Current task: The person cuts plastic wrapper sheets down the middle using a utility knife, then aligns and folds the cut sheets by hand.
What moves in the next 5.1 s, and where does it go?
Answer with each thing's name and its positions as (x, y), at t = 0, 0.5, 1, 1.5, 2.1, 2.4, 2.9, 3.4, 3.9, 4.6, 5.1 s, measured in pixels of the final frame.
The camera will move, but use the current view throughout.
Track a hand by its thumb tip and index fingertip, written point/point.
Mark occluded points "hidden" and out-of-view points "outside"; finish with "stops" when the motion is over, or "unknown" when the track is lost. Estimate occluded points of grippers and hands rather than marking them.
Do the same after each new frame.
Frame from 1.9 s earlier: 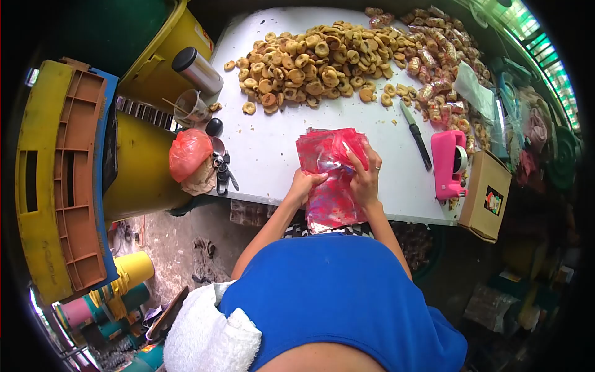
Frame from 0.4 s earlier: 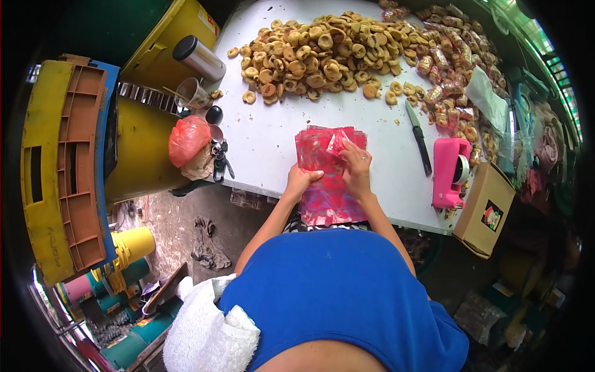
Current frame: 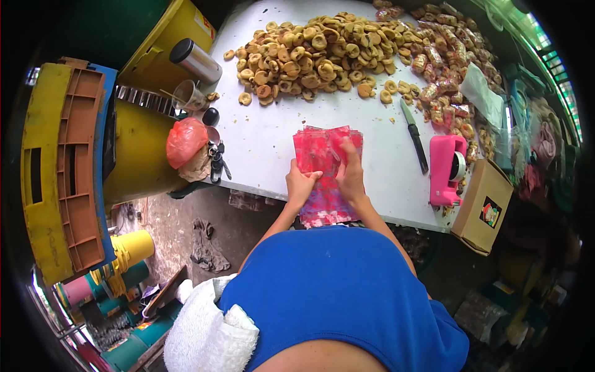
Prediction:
black-handled knife: (415, 137) (415, 137) (415, 137) (415, 137) (415, 137) (415, 137) (415, 137) (414, 133) (390, 154) (384, 148) (372, 137)
left hand: (321, 175)/(307, 164) (322, 159)/(335, 133) (325, 149)/(337, 137) (323, 150)/(338, 139) (335, 150)/(351, 130) (334, 151)/(349, 132) (333, 151)/(342, 135) (333, 152)/(341, 136) (334, 152)/(342, 137) (334, 153)/(342, 138) (330, 150)/(342, 134)
right hand: (341, 164)/(337, 148) (343, 166)/(337, 151) (348, 164)/(345, 146) (351, 162)/(348, 148) (349, 159)/(351, 140) (348, 160)/(351, 141) (352, 163)/(354, 148) (419, 150)/(426, 137) (401, 165)/(400, 147) (391, 156)/(387, 141) (375, 145)/(373, 129)

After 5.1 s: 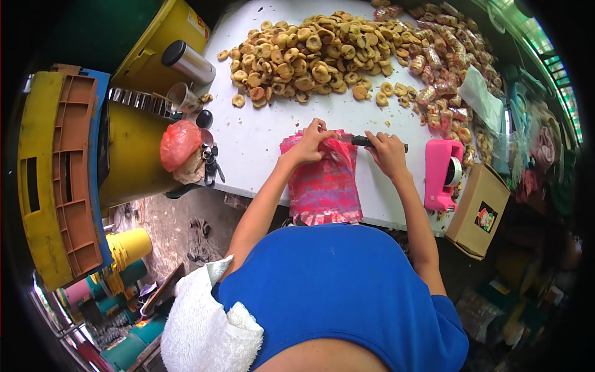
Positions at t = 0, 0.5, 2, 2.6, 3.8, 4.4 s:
stack of red plastic wrapper sheets: (323, 178) (324, 176) (324, 174) (323, 178) (334, 178) (340, 174)
black-handled knife: (366, 141) (378, 128) (412, 143) stops
left hand: (323, 154)/(336, 138) (326, 154)/(337, 135) (304, 162)/(271, 152) (311, 179)/(295, 172) (319, 186)/(303, 169) (316, 172)/(317, 156)
right hand: (369, 149)/(367, 133) (383, 136)/(383, 121) (347, 170)/(361, 169) (336, 175)/(349, 165) (337, 188)/(342, 176) (348, 168)/(352, 157)

